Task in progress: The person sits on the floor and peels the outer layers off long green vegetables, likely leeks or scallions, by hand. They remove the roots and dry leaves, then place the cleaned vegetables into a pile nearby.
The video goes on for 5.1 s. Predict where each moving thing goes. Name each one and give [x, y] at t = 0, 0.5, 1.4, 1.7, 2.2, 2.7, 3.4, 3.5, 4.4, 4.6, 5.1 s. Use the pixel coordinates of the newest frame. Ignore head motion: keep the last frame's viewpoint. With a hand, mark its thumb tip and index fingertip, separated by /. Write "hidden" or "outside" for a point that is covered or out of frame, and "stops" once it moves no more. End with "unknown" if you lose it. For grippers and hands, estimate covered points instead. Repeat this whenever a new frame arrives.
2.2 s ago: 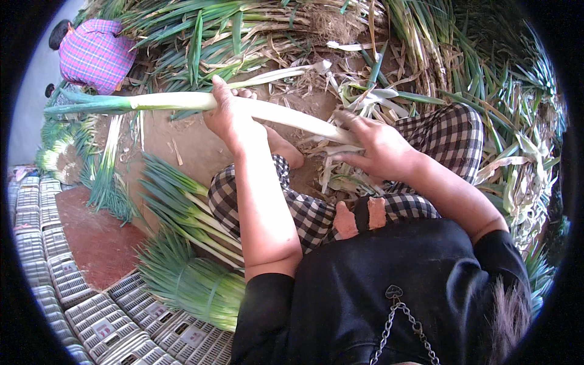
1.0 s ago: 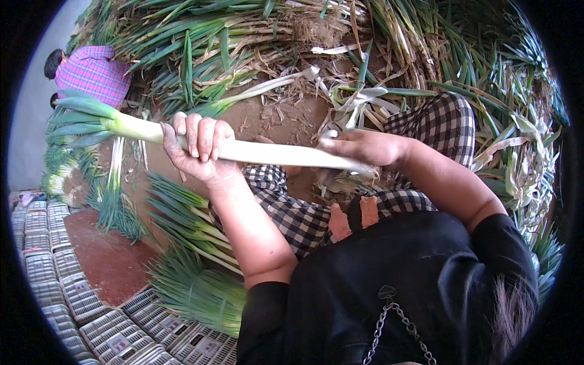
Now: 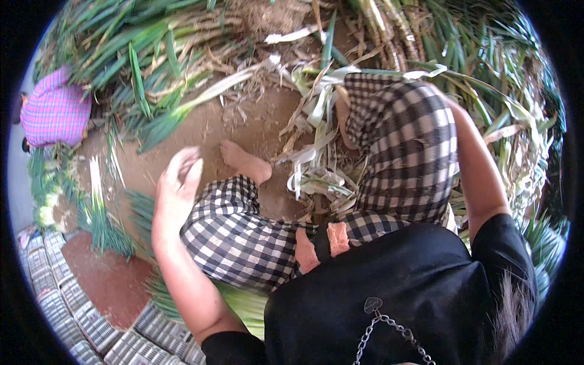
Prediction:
handful of pale leek peelings: [315, 128] [318, 134] [298, 100] [293, 119] [386, 72] [516, 166] hidden hidden hidden hidden hidden
bunch of green and dry leek leaves: [497, 114] [497, 114] [497, 114] [497, 114] [497, 114] [497, 114] [497, 114] [488, 123] [507, 146] [507, 143] [472, 151]
left hand: [196, 166]/[193, 155] [313, 199]/[309, 192] [312, 110]/[309, 110] [290, 143]/[289, 143] [291, 138]/[289, 136] [288, 143]/[287, 136] [281, 148]/[280, 140] [280, 145]/[279, 138] [313, 124]/[313, 116] [304, 128]/[307, 123] [279, 152]/[279, 145]
right hand: [407, 82]/[402, 84] [334, 71]/[329, 47] [324, 111]/[305, 83] [310, 113]/[293, 103] [418, 82]/[406, 64] [522, 101]/[524, 92] [368, 175]/[362, 167] [374, 173]/[371, 170] [529, 156]/[536, 138] [543, 146]/[550, 135] [523, 156]/[529, 155]

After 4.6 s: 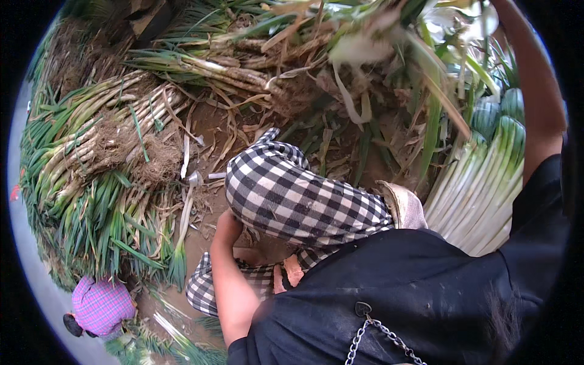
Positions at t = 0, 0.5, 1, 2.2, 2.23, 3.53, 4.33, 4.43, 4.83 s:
long leek with thick stalk: hidden hidden hidden [208, 77] [214, 78] [159, 254] [164, 284] [163, 285] [173, 281]
bunch of green and dry leek leaves: [392, 55] [382, 67] [231, 339] stops
left hand: [240, 213]/[241, 206] [245, 236]/[243, 230] [246, 210]/[246, 206] [233, 234]/[228, 223] [231, 231]/[227, 220] [298, 275]/[298, 263] [144, 294]/[140, 272] [145, 291]/[141, 274] [151, 292]/[152, 283]
right hand: [435, 1]/outside [442, 21]/[445, 13] outside [429, 179]/[383, 100] [467, 212]/[421, 117] [221, 247]/[224, 235] [158, 293]/[146, 274] [151, 297]/[143, 279] [195, 267]/[183, 254]

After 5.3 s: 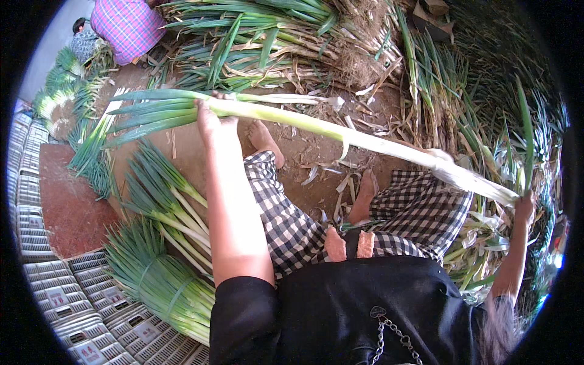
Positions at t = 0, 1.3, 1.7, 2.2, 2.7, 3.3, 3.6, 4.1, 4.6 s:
long leek with thick stalk: [292, 119] [252, 96] [275, 108] [261, 106] [292, 109] [257, 123] [268, 130] [248, 147] [235, 120]
outer leek leaf with pale sheath: [520, 187] [503, 166] [430, 155] [417, 148] [417, 148] [417, 148] [417, 148] [417, 148] [462, 168]
left hand: [195, 98]/[213, 95] [212, 68]/[226, 76] [247, 78]/[257, 93] [217, 74]/[252, 97] [299, 97]/[301, 98] [184, 102]/[200, 112] [201, 96]/[213, 112] [196, 106]/[203, 116] [179, 98]/[189, 112]
right hand: [519, 196]/[525, 188] [515, 159]/[515, 155] [356, 164]/[361, 124] [317, 148]/[314, 172] [370, 114]/[354, 122] [506, 170]/[508, 166] [471, 163]/[480, 141] [394, 213]/[383, 227] [524, 214]/[530, 209]

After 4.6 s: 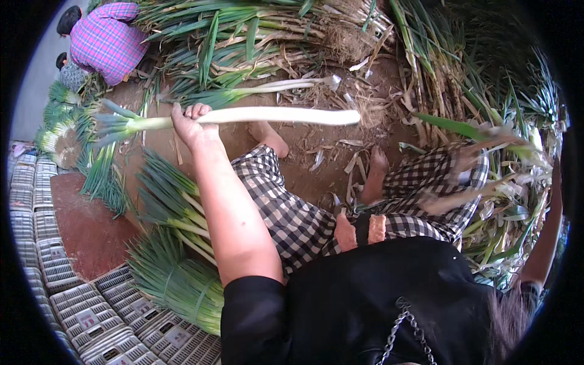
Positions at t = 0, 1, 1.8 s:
long leek with thick stalk: [233, 114] [235, 123] [183, 177]
left hand: [173, 102]/[185, 113] [181, 89]/[192, 107] [148, 147]/[151, 157]
right hand: [541, 182]/[546, 176] [367, 175]/[365, 161] [444, 122]/[437, 122]

